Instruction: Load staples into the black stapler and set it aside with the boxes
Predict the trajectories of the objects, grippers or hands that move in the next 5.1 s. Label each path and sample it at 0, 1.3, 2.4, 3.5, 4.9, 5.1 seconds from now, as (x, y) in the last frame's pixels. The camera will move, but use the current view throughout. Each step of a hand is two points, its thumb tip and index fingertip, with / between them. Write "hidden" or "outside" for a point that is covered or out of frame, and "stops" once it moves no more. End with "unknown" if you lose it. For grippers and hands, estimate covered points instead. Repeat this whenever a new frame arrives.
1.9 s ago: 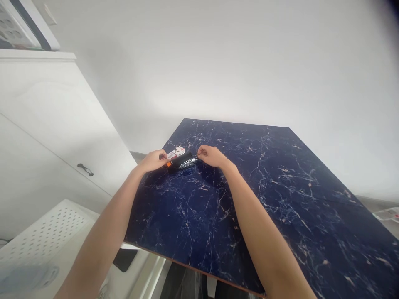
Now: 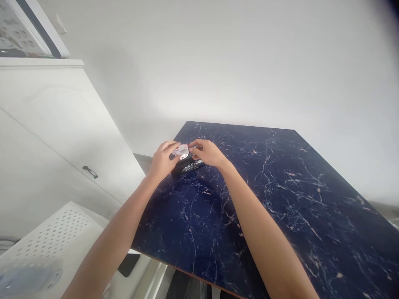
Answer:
left hand: (179, 153)/(182, 144) (187, 156)/(186, 145) stops

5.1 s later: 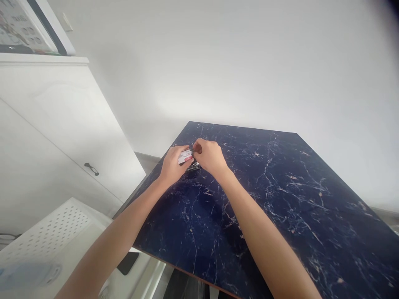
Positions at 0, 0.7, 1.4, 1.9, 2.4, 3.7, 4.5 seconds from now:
red and white staple box: (185, 156) (186, 155) (185, 155) (187, 155) (184, 153) (179, 157) (197, 213)
left hand: (190, 159)/(189, 147) (191, 158)/(189, 147) (190, 158)/(188, 148) (190, 158)/(190, 148) (187, 154)/(187, 146) (182, 164)/(183, 153) (172, 157)/(173, 152)
right hand: (198, 154)/(194, 151) (195, 155)/(194, 155) (190, 153)/(191, 153) (191, 153)/(192, 151) (189, 150)/(186, 148) (203, 167)/(198, 156) (213, 182)/(209, 170)

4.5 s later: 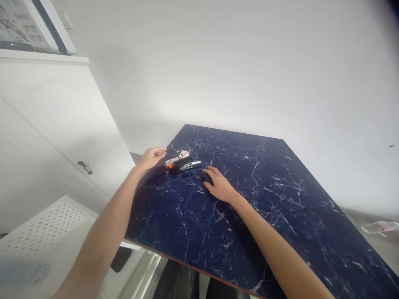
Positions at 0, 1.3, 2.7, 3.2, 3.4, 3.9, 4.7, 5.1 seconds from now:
black stapler with orange button: (183, 164) (192, 163) (225, 192) (237, 199) stops
red and white staple box: (171, 161) (171, 161) (171, 161) (171, 161) (203, 203) (223, 190) (218, 189) (211, 186)
small white box with picture: (184, 154) (184, 154) (184, 154) (233, 187) (234, 184) stops
left hand: (168, 157)/(169, 153) (188, 162)/(190, 155) (205, 199)/(204, 194) (186, 207)/(195, 196) (204, 213)/(206, 204) (223, 190)/(228, 182) (221, 186)/(222, 184) (220, 187)/(218, 181)
right hand: (206, 182)/(203, 170) (210, 183)/(205, 175) (239, 196)/(236, 195) (242, 190)/(240, 187) (239, 188)/(237, 183) (235, 193)/(231, 187) (238, 192)/(234, 185) (242, 192)/(236, 189)

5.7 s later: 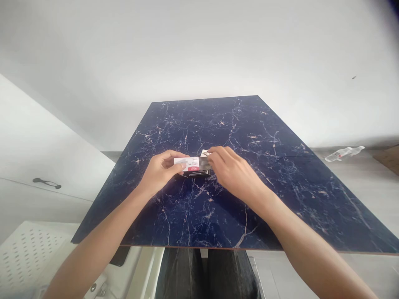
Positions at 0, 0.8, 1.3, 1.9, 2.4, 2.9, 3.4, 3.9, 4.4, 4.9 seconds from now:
red and white staple box: (187, 164) (187, 160) (187, 162) (190, 163) (192, 163) (192, 166) (197, 192) stops
silver strip of staples: hidden (209, 159) (220, 153) hidden hidden hidden hidden hidden hidden hidden
left hand: (188, 165)/(187, 159) (188, 164)/(186, 157) (188, 165)/(186, 159) (189, 165)/(188, 158) (189, 165)/(188, 158) (191, 169)/(190, 160) (193, 177)/(196, 169) (174, 171)/(181, 167) (175, 169)/(180, 170) (175, 173)/(181, 168)
right hand: (214, 162)/(209, 164) (210, 161)/(205, 160) (215, 159)/(218, 158) (205, 158)/(202, 164) (205, 160)/(201, 163) (211, 160)/(204, 161) (224, 172)/(213, 172) (217, 174)/(216, 167) (212, 171)/(211, 171) (225, 174)/(226, 175)

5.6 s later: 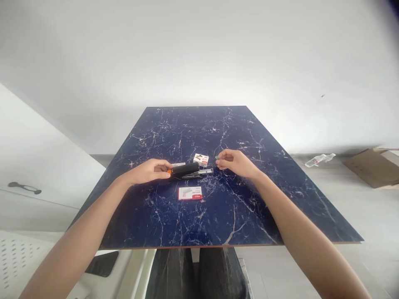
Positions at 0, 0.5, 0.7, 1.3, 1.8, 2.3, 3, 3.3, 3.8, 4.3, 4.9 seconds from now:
silver strip of staples: (217, 158) (211, 164) (205, 169) (203, 171) (203, 171) (207, 172) (203, 171) (201, 172) hidden hidden hidden
right hand: (217, 162)/(220, 161) (213, 166)/(213, 165) (209, 171)/(208, 170) (208, 173)/(207, 172) (207, 173)/(207, 172) (217, 176)/(217, 172) (213, 186)/(205, 173) (210, 189)/(200, 174) (210, 192)/(195, 177) (206, 183)/(199, 177) (207, 166)/(201, 158)

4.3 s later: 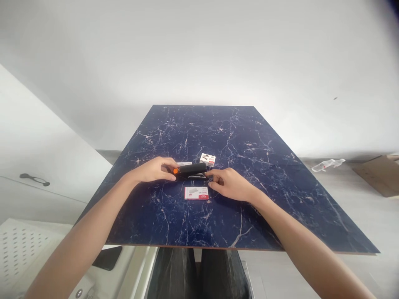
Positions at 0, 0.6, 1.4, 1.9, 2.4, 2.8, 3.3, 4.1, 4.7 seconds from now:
black stapler with orange button: (191, 170) (190, 169) (197, 177) (199, 179) (201, 175) stops
red and white staple box: (196, 194) (196, 194) (196, 194) (211, 200) (217, 180) (191, 171) (192, 175) stops
red and white staple box: (185, 164) (185, 163) (186, 178) (188, 181) stops
small white box with picture: (208, 159) (207, 159) (208, 161) (208, 161) (208, 161) (210, 159) (212, 158) (187, 150) (194, 157)
left hand: (177, 177)/(180, 172) (175, 167)/(182, 164) (189, 192)/(195, 167) (195, 197)/(195, 162) (185, 171)/(186, 152) (186, 184)/(186, 151) (191, 188)/(194, 155) (181, 160)/(184, 149) (193, 158)/(197, 152)
right hand: (212, 183)/(205, 177) (214, 166)/(207, 158) (214, 193)/(220, 188) (204, 198)/(214, 188) (213, 190)/(214, 171) (193, 163)/(189, 147) (214, 165)/(203, 149) (188, 156)/(186, 144) (210, 162)/(206, 158)

